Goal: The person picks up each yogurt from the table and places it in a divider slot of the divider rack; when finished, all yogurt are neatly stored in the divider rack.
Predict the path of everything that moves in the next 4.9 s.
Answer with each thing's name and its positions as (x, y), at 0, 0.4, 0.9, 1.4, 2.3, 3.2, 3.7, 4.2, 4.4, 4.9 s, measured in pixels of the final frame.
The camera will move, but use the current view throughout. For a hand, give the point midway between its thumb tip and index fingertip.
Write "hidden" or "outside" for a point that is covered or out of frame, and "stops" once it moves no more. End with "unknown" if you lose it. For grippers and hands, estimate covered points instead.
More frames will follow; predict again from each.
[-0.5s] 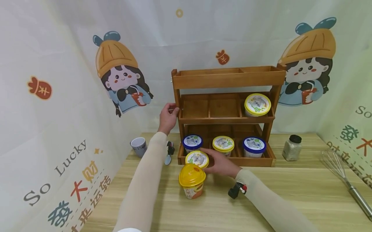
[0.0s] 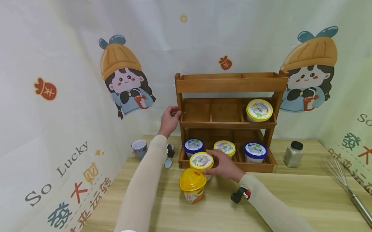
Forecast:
white yogurt cup with round yellow-rimmed lid: (202, 164) (207, 161) (212, 152) (215, 139) (224, 108) (226, 109) stops
right hand: (199, 157) (204, 153) (208, 146) (212, 133) (220, 104) (222, 110) (224, 113) (225, 122) (222, 129) (207, 150)

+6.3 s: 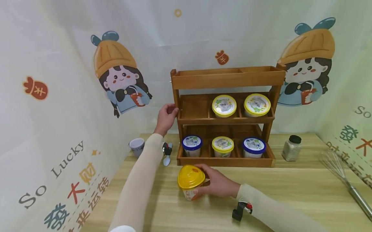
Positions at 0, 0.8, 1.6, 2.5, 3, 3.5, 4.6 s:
yogurt cup with triangular yellow lid: (191, 182) (194, 172) (199, 141) (193, 108) (191, 104) (191, 105) (190, 107)
right hand: (188, 173) (190, 165) (195, 138) (190, 109) (189, 106) (189, 107) (192, 109)

